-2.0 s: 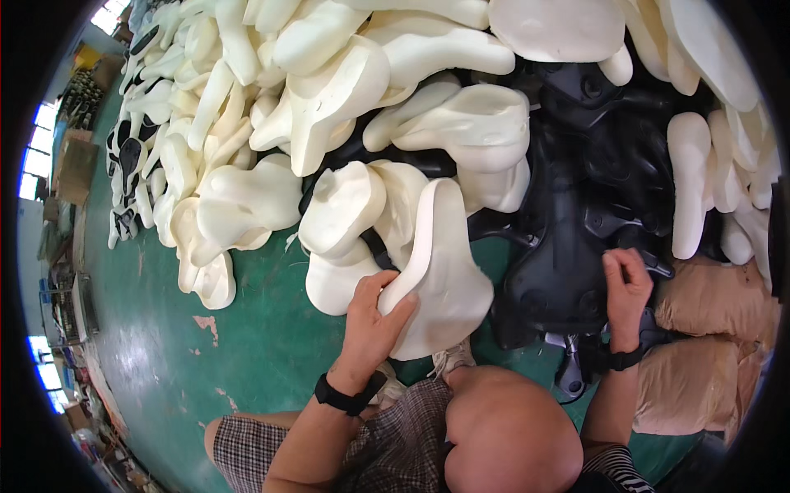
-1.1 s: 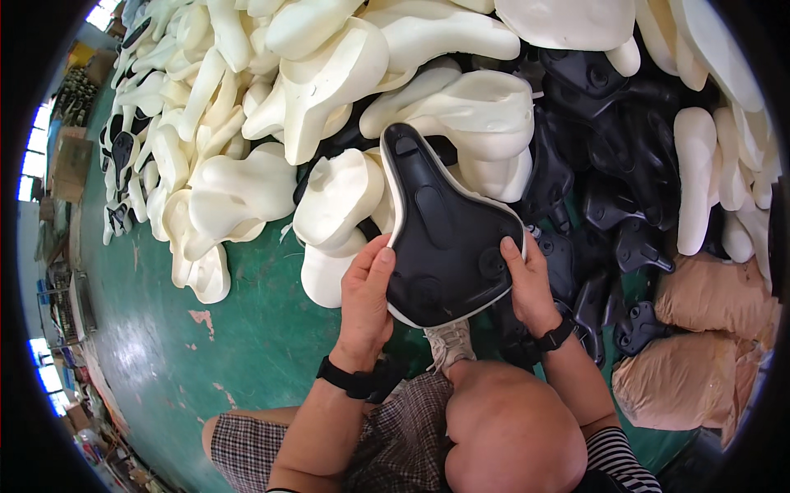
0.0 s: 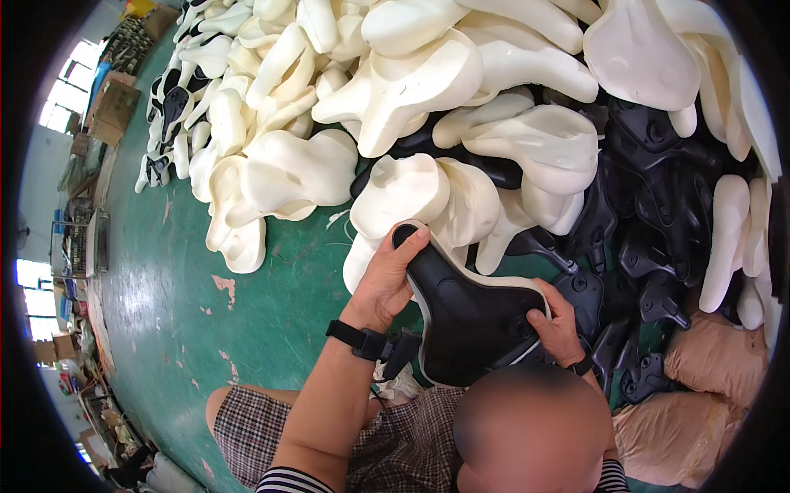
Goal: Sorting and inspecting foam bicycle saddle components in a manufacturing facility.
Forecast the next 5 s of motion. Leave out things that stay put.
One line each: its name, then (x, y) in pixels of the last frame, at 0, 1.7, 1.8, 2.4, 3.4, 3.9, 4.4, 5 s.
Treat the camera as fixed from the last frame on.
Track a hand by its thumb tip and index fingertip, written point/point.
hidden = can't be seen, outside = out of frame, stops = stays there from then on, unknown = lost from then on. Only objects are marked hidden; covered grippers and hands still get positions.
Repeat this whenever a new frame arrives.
white foam saddle pad: (475, 279) (441, 318) stops
black plastic saddle shell: (469, 318) (425, 331) stops
white foam saddle pad: (399, 197) (393, 196) (390, 197) (365, 233) (448, 236) (437, 232) (470, 262) (457, 257)
black plastic saddle shell: hidden (584, 302) (584, 302) (532, 302) (497, 260) (494, 254) (465, 302) (465, 300)
left hand: (425, 226)/(424, 221) (376, 228)/(379, 239) (368, 222)/(372, 235) (346, 261)/(326, 250) (424, 256)/(440, 248) (421, 249)/(447, 245) (430, 221)/(415, 193) (397, 234)/(391, 217)
right hand: (527, 312)/(529, 281) (527, 328)/(524, 313) (531, 323)/(526, 309) (567, 325)/(575, 314) (538, 256)/(532, 253) (536, 256)/(533, 239) (529, 290)/(523, 269) (517, 291)/(510, 272)

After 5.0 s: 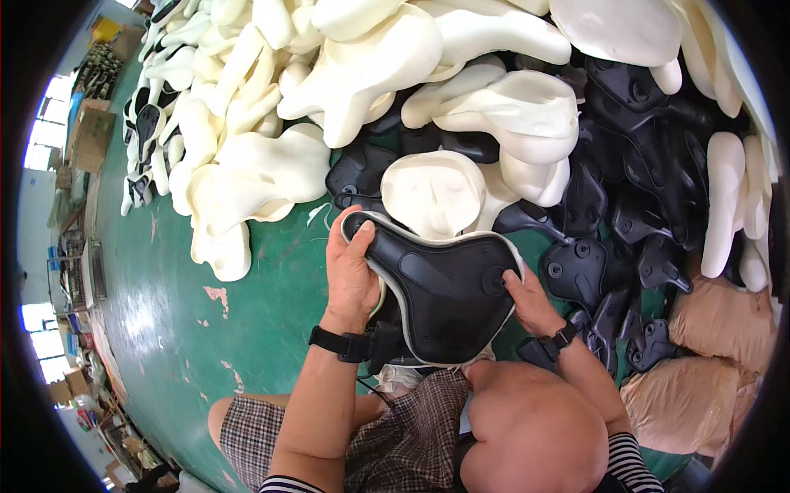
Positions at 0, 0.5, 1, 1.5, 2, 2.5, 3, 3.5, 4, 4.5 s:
white foam saddle pad: (434, 242) (419, 324) (411, 324) stops
black plastic saddle shell: (442, 290) (407, 348) stops
white foam saddle pad: (349, 252) (349, 252) (356, 250) (341, 241) (429, 285) (429, 295) (427, 238) (406, 229) (441, 255) (434, 259)
black plastic saddle shell: (574, 269) (574, 269) (573, 270) (563, 270) (602, 275) (519, 259) (499, 258) (474, 259) (432, 307) (422, 305)
left hand: (370, 225)/(363, 207) (376, 278)/(377, 260) (340, 236)/(324, 220) (335, 241)/(317, 216) (371, 260)/(352, 231) (415, 282)/(419, 275) (409, 292)/(404, 259) (392, 252)/(411, 240) (385, 229)/(368, 192) (386, 226)/(372, 207)
right hand: (505, 270)/(497, 250) (543, 281)/(552, 271) (547, 296)/(548, 311) (568, 291)/(560, 291) (592, 298)/(598, 294) (555, 254)/(549, 238) (531, 247)/(523, 233) (493, 239)/(504, 197) (491, 285)/(492, 256) (488, 292)/(489, 259)

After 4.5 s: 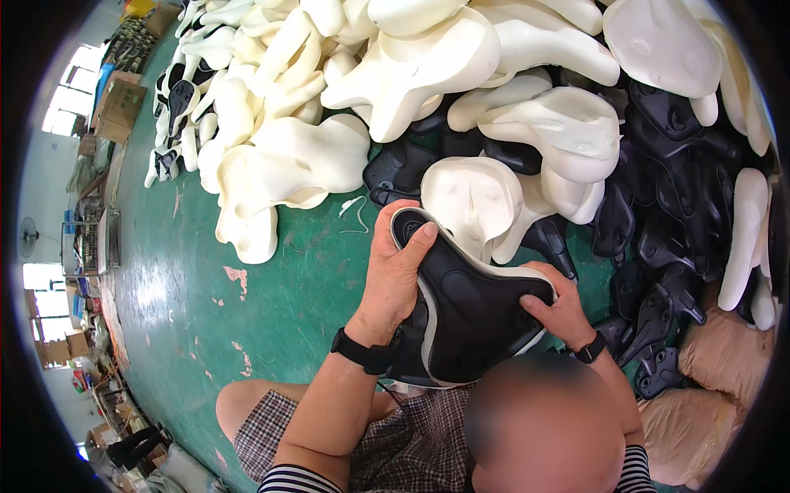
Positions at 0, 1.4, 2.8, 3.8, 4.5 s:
white foam saddle pad: (475, 264) (458, 223) (483, 338) stops
black plastic saddle shell: (472, 308) (511, 275) (484, 344) stops
white foam saddle pad: (472, 200) (472, 200) (513, 219) (494, 239) (490, 232)
black plastic saddle shell: (547, 240) (547, 240) (575, 266) (531, 228) (545, 225)
left hand: (434, 225)/(420, 205) (423, 243)/(437, 237) (464, 206)/(495, 195) (417, 238)/(429, 230) (402, 239)/(427, 225)
right hand: (522, 301)/(524, 269) (533, 254)/(526, 225) (571, 284)/(584, 278) (582, 233)/(571, 221) (604, 225)/(592, 211)

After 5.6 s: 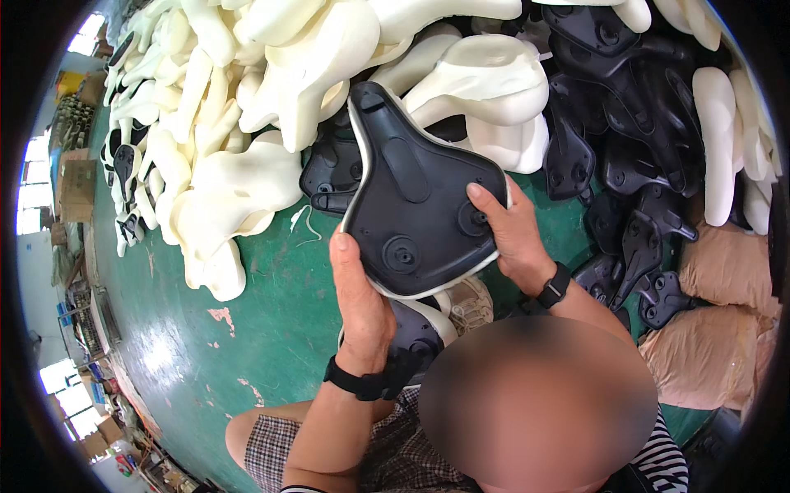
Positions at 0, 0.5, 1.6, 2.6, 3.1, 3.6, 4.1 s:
white foam saddle pad: (358, 197) (414, 208) (393, 242) (360, 210) (339, 205) (344, 220) (381, 230)
black plastic saddle shell: (420, 210) (414, 259) (404, 300) (396, 271) (399, 249) (390, 260) (409, 280)
left hand: (334, 235)/(368, 209) (314, 193)/(311, 152) (238, 224)/(288, 214) (263, 233)/(272, 208) (327, 238)/(360, 223) (336, 249)/(356, 235) (310, 254)/(277, 210)
right hand: (471, 188)/(467, 173) (483, 235)/(478, 198) (483, 256)/(471, 208) (478, 239)/(463, 194) (490, 253)/(468, 170) (466, 264)/(452, 188) (482, 270)/(478, 201)

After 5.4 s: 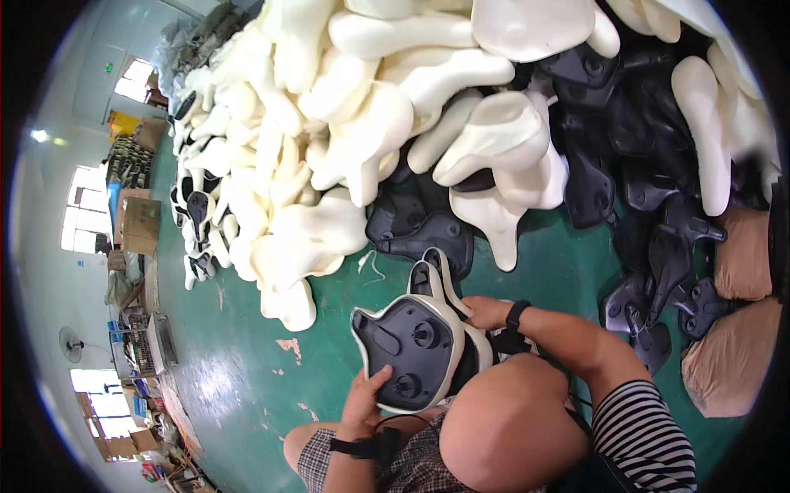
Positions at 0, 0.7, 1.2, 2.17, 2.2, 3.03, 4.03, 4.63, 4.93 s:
white foam saddle pad: (401, 302) (647, 381) hidden hidden hidden hidden hidden hidden hidden
black plastic saddle shell: (407, 351) (673, 329) hidden hidden hidden hidden hidden hidden hidden
black plastic saddle shell: hidden hidden hidden hidden hidden (641, 242) (647, 224) stops
white foam saddle pad: hidden hidden hidden hidden hidden (708, 127) (708, 127) (708, 127) (664, 140)
white foam saddle pad: hidden hidden hidden hidden hidden (703, 99) (703, 99) (726, 119) (714, 159)
left hand: (386, 367)/(386, 355) (622, 332)/(629, 260) (128, 279)/(129, 256) (465, 302)/(459, 288) (476, 301)/(471, 288) (442, 233)/(441, 233) (451, 260)/(450, 260) (597, 197)/(594, 195) (637, 163)/(630, 167)
right hand: (458, 328)/(458, 308) (516, 109)/(477, 99) unknown

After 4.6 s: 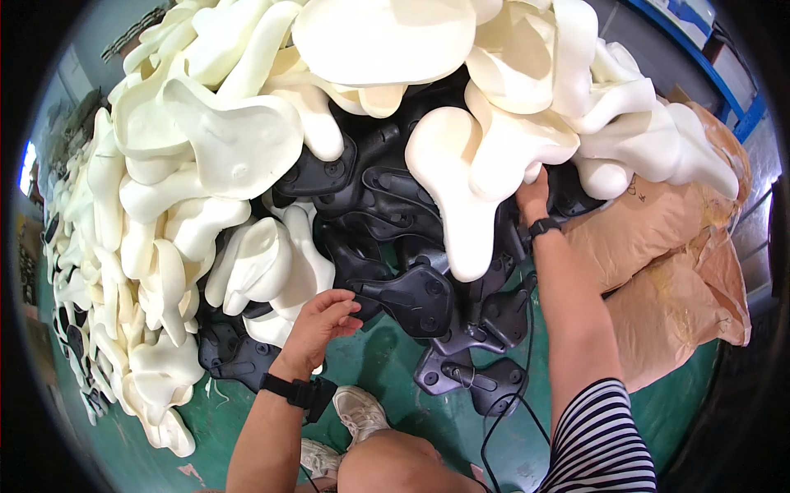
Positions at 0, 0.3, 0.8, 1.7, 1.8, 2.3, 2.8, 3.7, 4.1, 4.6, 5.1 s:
black plastic saddle shell: (251, 361) (251, 361) (239, 363) (217, 366) (212, 375) stops
white foam saddle pad: hidden hidden (309, 334) (273, 356) (273, 356) (273, 356) (273, 356) (268, 373) (274, 379) (260, 372) (252, 352)
white foam saddle pad: (454, 179) (400, 222) (421, 305) (363, 370) (363, 370) (347, 348) (356, 356) (285, 344) stops
white foam saddle pad: (518, 142) (504, 193) (443, 283) (322, 429) stops
white foam saddle pad: hidden hidden (573, 344) (573, 344) (511, 408) (389, 390) (351, 371) stops
black plastic saddle shell: hidden hidden hidden (429, 299) (429, 299) (429, 299) (430, 295) (321, 390) (379, 375) (291, 368) (266, 362)
left hand: (343, 304)/(347, 298) (368, 262)/(379, 258) (281, 375)/(256, 348) (180, 380)/(193, 378) (190, 388)/(199, 389) (333, 396)/(317, 355) (320, 363)/(317, 339) (248, 383)/(237, 369) (253, 399)/(253, 385) (233, 389)/(247, 380) (236, 369)/(257, 363)
right hand: (506, 170)/(525, 162) (477, 253)/(487, 246) (416, 389)/(431, 355) (555, 366)/(563, 367) (535, 378)/(553, 377) (431, 383)/(435, 367) (427, 317)/(442, 286) (325, 369)/(321, 360) (396, 394)/(416, 395) (319, 346)/(312, 333) (292, 339)/(295, 320)

